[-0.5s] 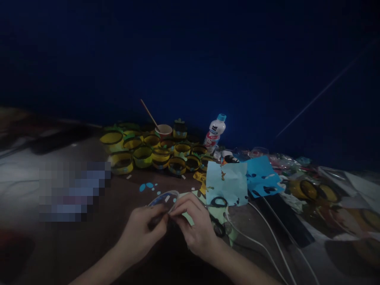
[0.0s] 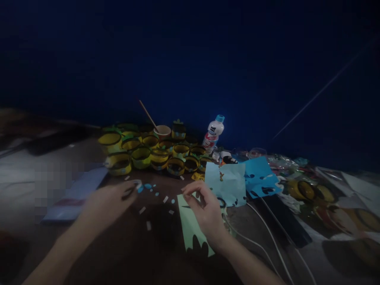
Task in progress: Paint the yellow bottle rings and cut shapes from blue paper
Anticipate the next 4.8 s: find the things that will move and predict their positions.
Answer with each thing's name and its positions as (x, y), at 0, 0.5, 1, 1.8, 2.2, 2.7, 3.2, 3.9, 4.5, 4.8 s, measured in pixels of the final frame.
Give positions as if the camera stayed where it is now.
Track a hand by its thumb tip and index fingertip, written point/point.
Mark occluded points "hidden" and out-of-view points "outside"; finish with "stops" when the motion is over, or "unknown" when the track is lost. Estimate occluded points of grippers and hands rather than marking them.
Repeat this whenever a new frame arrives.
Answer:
white tape roll: (128, 190) (114, 194) stops
blue paper oval: (148, 186) (148, 186) (148, 186) (186, 171) (184, 168) stops
left hand: (134, 193)/(135, 193) (139, 187)/(140, 182) (142, 187)/(141, 184) (186, 171)/(184, 173) (184, 170)/(185, 175) (187, 171)/(188, 175) stops
right hand: (187, 195)/(186, 197) (186, 194)/(185, 193) (186, 194)/(184, 195) (190, 169)/(192, 166) (189, 171)/(187, 171) (191, 168)/(189, 171) (190, 170)/(193, 162) (193, 169)/(190, 166) (191, 171)/(184, 170) (193, 171)/(187, 170)

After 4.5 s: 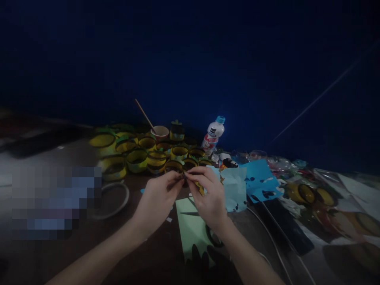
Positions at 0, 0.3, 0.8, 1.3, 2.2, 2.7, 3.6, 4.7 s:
blue paper oval: (185, 175) (185, 176) (172, 181) (169, 181) (182, 190) stops
left hand: (183, 179)/(186, 186) (186, 180)/(187, 185) (173, 182)/(173, 186) (168, 179)/(164, 186) (182, 190)/(180, 199) (183, 194)/(183, 196) (185, 195)/(185, 194) (170, 180)/(168, 182)
right hand: (191, 179)/(184, 178) (194, 178)/(187, 178) (195, 182)/(192, 187) (175, 206)/(171, 206) (186, 190)/(188, 191) (188, 189)/(189, 191) (190, 188)/(191, 188) (189, 190)/(189, 193)

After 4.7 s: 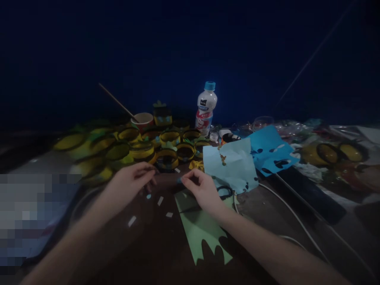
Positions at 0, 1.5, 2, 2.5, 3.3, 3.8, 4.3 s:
blue paper oval: (179, 180) (178, 182) (178, 182) (177, 184) (176, 186) stops
left hand: (156, 172)/(157, 175) (146, 182)/(146, 183) (145, 183)/(148, 182) (171, 183)/(171, 185) (175, 186)/(174, 187) (174, 186)/(172, 188) (173, 188)/(168, 184)
right hand: (182, 179)/(184, 183) (180, 180)/(182, 183) (180, 180)/(182, 184) (180, 182)/(180, 185) (178, 185)/(178, 190) (178, 185)/(178, 189) (178, 184)/(175, 187)

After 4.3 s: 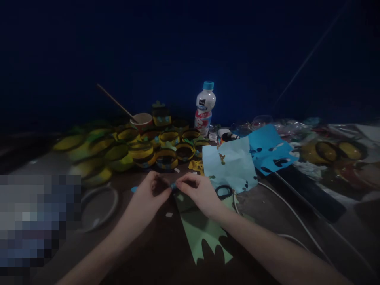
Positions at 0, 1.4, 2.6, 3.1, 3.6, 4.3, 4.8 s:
white tape roll: (97, 208) (97, 208) (98, 209) (137, 195) (187, 205) (174, 192) (170, 190)
left hand: (172, 187)/(167, 184) (175, 187)/(172, 182) (126, 198)/(128, 192) (142, 197)/(144, 179) (159, 213)/(170, 199) (170, 212)/(177, 213) (157, 214)/(162, 214)
right hand: (177, 184)/(174, 187) (178, 185)/(176, 188) (180, 184)/(175, 187) (177, 193)/(170, 176) (179, 183)/(177, 185) (182, 184)/(182, 165) (185, 178)/(176, 173)

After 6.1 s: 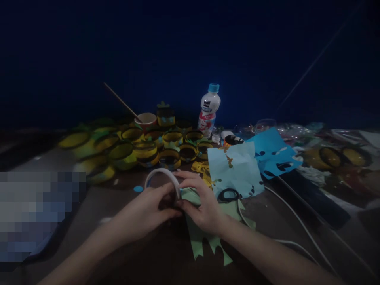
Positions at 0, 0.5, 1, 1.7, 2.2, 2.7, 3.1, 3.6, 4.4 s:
white tape roll: (162, 188) (163, 188) (162, 185) (162, 189) (163, 189) (131, 186) (114, 191) (112, 198) (112, 198)
larger blue paper oval: (138, 188) (138, 188) (138, 188) (138, 188) (138, 188) (138, 188) (138, 188) (138, 189) (172, 190)
left hand: (179, 211)/(182, 198) (181, 210)/(183, 198) (176, 195)/(179, 198) (173, 198)/(179, 205) (173, 200)/(175, 210) (139, 199)/(132, 212) (127, 198)/(120, 207) (136, 187)/(142, 182) (170, 190)/(175, 186)
right hand: (178, 201)/(177, 190) (178, 200)/(176, 190) (182, 192)/(176, 187) (184, 194)/(177, 198) (186, 196)/(179, 200) (189, 188)/(182, 184) (189, 190)/(181, 187) (188, 191)/(181, 188) (183, 193)/(179, 192)

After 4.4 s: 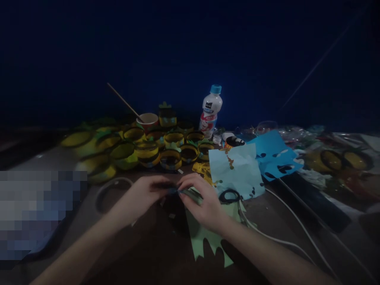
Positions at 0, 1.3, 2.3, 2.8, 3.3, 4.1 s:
left hand: (172, 191)/(177, 187) (175, 194)/(180, 187) (176, 188)/(174, 181) (179, 193)/(180, 195) (177, 190)/(180, 192) (177, 192)/(181, 196)
right hand: (184, 193)/(181, 192) (184, 192)/(182, 194) (185, 190)/(179, 185) (187, 187)/(186, 190) (183, 189)/(178, 190) (185, 192)/(179, 194)

